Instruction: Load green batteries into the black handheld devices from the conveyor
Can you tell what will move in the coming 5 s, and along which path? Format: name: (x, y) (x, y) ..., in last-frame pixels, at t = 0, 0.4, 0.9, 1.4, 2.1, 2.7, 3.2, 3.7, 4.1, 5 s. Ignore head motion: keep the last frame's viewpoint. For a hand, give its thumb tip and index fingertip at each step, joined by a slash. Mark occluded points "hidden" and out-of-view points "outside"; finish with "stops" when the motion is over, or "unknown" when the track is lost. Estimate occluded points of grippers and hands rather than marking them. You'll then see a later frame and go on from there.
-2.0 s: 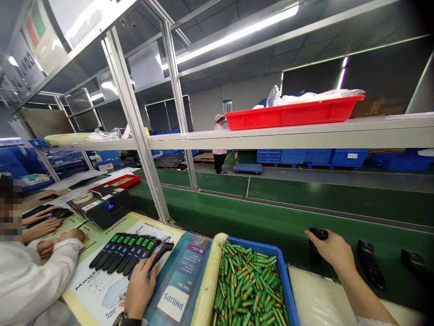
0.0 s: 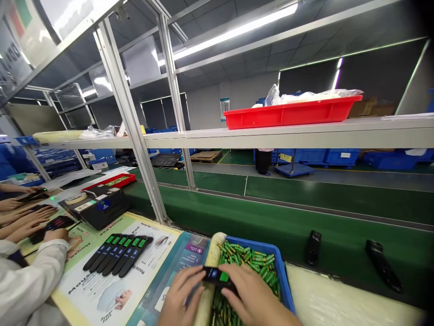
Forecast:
black handheld device: (217, 276) (236, 253) (299, 233) (337, 244) stops
black handheld device: (133, 256) (143, 248) (151, 249) (233, 271) (303, 235) (386, 262) stops
black handheld device: (125, 254) (125, 254) (125, 254) (127, 254) (130, 253) (216, 273) (227, 262) (307, 232) (390, 265) (390, 265)
black handheld device: (117, 254) (117, 254) (117, 254) (117, 254) (117, 254) hidden hidden (128, 248) (200, 284) (246, 245)
left hand: (198, 289)/(203, 273) (150, 249)/(142, 242) (149, 256)/(148, 251) (195, 281)/(198, 265) (131, 254)/(129, 250) (199, 284)/(207, 271) (163, 259)/(156, 248) (126, 251)/(124, 246) (185, 287)/(193, 271) (147, 260)/(137, 253)
right hand: (228, 293)/(217, 273) (243, 258)/(240, 250) (298, 233)/(304, 232) (234, 286)/(224, 265) (294, 222)/(300, 229) (264, 246)/(261, 228) (237, 267)/(230, 254) (292, 226)/(296, 229) (267, 241)/(271, 225) (249, 249)/(248, 239)

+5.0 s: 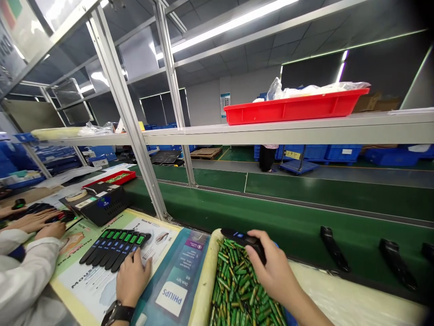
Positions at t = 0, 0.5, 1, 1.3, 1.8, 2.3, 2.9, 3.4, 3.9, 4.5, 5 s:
black handheld device: (244, 243) (305, 230) (412, 255) stops
black handheld device: (138, 246) (142, 244) (218, 281) (231, 244) (296, 226) (297, 219) (237, 247) (308, 231) outside stops
black handheld device: (125, 251) (125, 251) (125, 251) (125, 251) (136, 242) (141, 243) (143, 240) (143, 244) (223, 283) (263, 231) (304, 225)
black handheld device: hidden hidden hidden hidden hidden hidden hidden hidden hidden (151, 249) (182, 248)
left hand: (148, 256)/(137, 249) (138, 253)/(137, 251) (206, 282)/(211, 267) (180, 263)/(179, 253) (139, 247)/(129, 242) (137, 248)/(134, 243) (139, 248)/(136, 243) (139, 249)/(135, 243) (202, 302)/(208, 283) (153, 256)/(145, 248) (172, 261)/(172, 252)
right hand: (248, 245)/(247, 236) (299, 229)/(309, 225) (224, 282)/(216, 264) (239, 255)/(233, 242) (283, 217)/(289, 221) (293, 215)/(296, 215) (238, 248)/(232, 240) (299, 227)/(308, 228) (222, 299)/(208, 266) (263, 235)/(267, 230) (298, 232)/(303, 233)

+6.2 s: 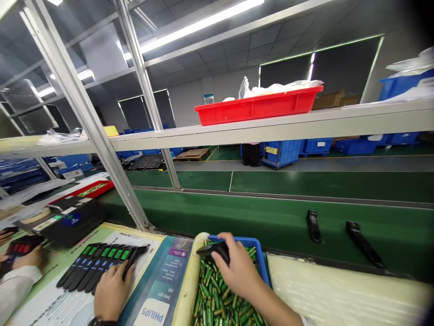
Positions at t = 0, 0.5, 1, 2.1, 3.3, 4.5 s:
black handheld device: (214, 251) (271, 220) (298, 243) (298, 243) (298, 243) hidden
black handheld device: (133, 258) (155, 260) (201, 263) (266, 237) stops
black handheld device: hidden hidden (118, 267) (150, 264) (271, 223) (327, 244)
black handheld device: hidden hidden hidden (105, 269) (135, 256) (278, 229)
right hand: (217, 249)/(217, 239) (272, 225)/(276, 221) (206, 276)/(200, 260) (246, 230)/(250, 215) (270, 221)/(280, 218) (271, 217)/(280, 219)

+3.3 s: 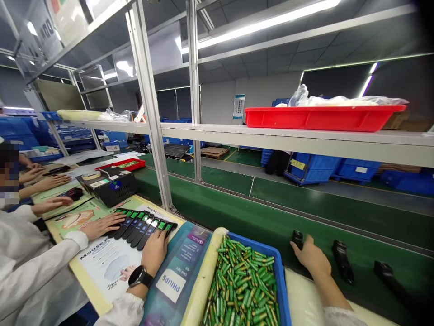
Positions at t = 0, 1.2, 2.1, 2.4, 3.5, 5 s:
black handheld device: (297, 240) (382, 278) (382, 278) (382, 278) (382, 278) hidden
black handheld device: (165, 231) (308, 247) (328, 256) (328, 256) (328, 256) hidden
black handheld device: (155, 230) (160, 233) (223, 273) (227, 265) (316, 255) (316, 255)
black handheld device: hidden (151, 232) (151, 232) (157, 226) (196, 243) (306, 244)
black handheld device: hidden hidden hidden hidden (151, 231) (179, 232)
left hand: (166, 238)/(168, 233) (159, 238)/(156, 234) (201, 274)/(211, 264) (162, 231)/(155, 225) (183, 255)/(187, 242) (176, 236)/(178, 230)
right hand: (294, 238)/(306, 238) (299, 234)/(308, 239) (229, 294)/(219, 267) (243, 282)/(233, 262) (264, 257)/(263, 234) (300, 234)/(305, 241)

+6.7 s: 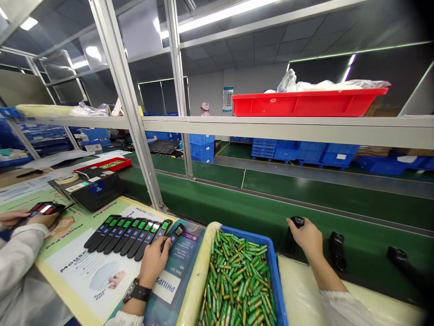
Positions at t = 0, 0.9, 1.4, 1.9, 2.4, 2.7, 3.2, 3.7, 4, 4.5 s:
black handheld device: (294, 229) (371, 254) (371, 254) (371, 254) (371, 254) (371, 254) (371, 254) (371, 254) (371, 254) hidden
black handheld device: (173, 237) (221, 265) (240, 245) (296, 232) (327, 244) stops
black handheld device: (160, 234) (164, 228) (162, 233) (178, 229) (228, 261) (225, 263) (295, 231) (354, 254) stops
black handheld device: hidden hidden hidden (152, 239) (152, 239) (153, 232) (154, 233) (227, 263) (239, 257) (294, 224)
black handheld device: hidden hidden hidden hidden hidden hidden hidden (157, 240) (170, 241) (179, 244)
left hand: (169, 240)/(170, 243) (174, 235)/(172, 231) (163, 238)/(161, 232) (172, 237)/(172, 230) (197, 257)/(204, 247) (160, 236)/(156, 228) (155, 237)/(154, 231) (209, 268)/(220, 258) (174, 246)/(170, 236) (177, 252)/(177, 244)
right hand: (289, 222)/(296, 223) (230, 280)/(219, 257) (247, 250)/(247, 237) (295, 226)/(299, 225) (229, 272)/(216, 257) (234, 270)/(225, 260) (288, 221)/(293, 229) (233, 268)/(224, 244) (239, 277)/(234, 256) (281, 218)/(286, 221)

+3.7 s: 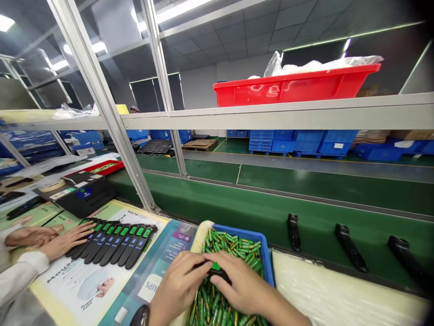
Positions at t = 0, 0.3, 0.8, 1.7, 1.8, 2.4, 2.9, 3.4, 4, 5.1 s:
black handheld device: (212, 268) (220, 262) (284, 219) (326, 245) (326, 245) (326, 245) (326, 245) (326, 245) hidden hidden
black handheld device: (139, 246) (157, 245) (167, 247) (194, 282) (212, 265) (276, 221) (281, 221) (289, 222) (301, 226) (334, 245)
black handheld device: hidden hidden hidden (150, 256) (150, 256) (150, 256) (150, 256) (150, 256) (154, 249) (269, 233)
black handheld device: hidden hidden hidden (140, 255) (140, 255) (140, 255) (140, 255) (140, 255) (140, 255) (146, 246)
left hand: (197, 272)/(208, 260) (163, 249)/(159, 239) (167, 255)/(167, 247) (173, 264)/(176, 263) (176, 279)/(177, 272) (186, 296)/(185, 299) (190, 282)/(199, 266) (191, 262)/(197, 256) (156, 255)/(155, 246) (147, 253)/(144, 248)
right hand: (221, 270)/(212, 245) (226, 281)/(220, 259) (272, 213)/(279, 216) (216, 292)/(204, 275) (223, 280)/(214, 261) (269, 216)/(275, 217) (279, 226)/(287, 222) (285, 221)/(299, 222) (284, 216)/(292, 213) (260, 232)/(266, 226)

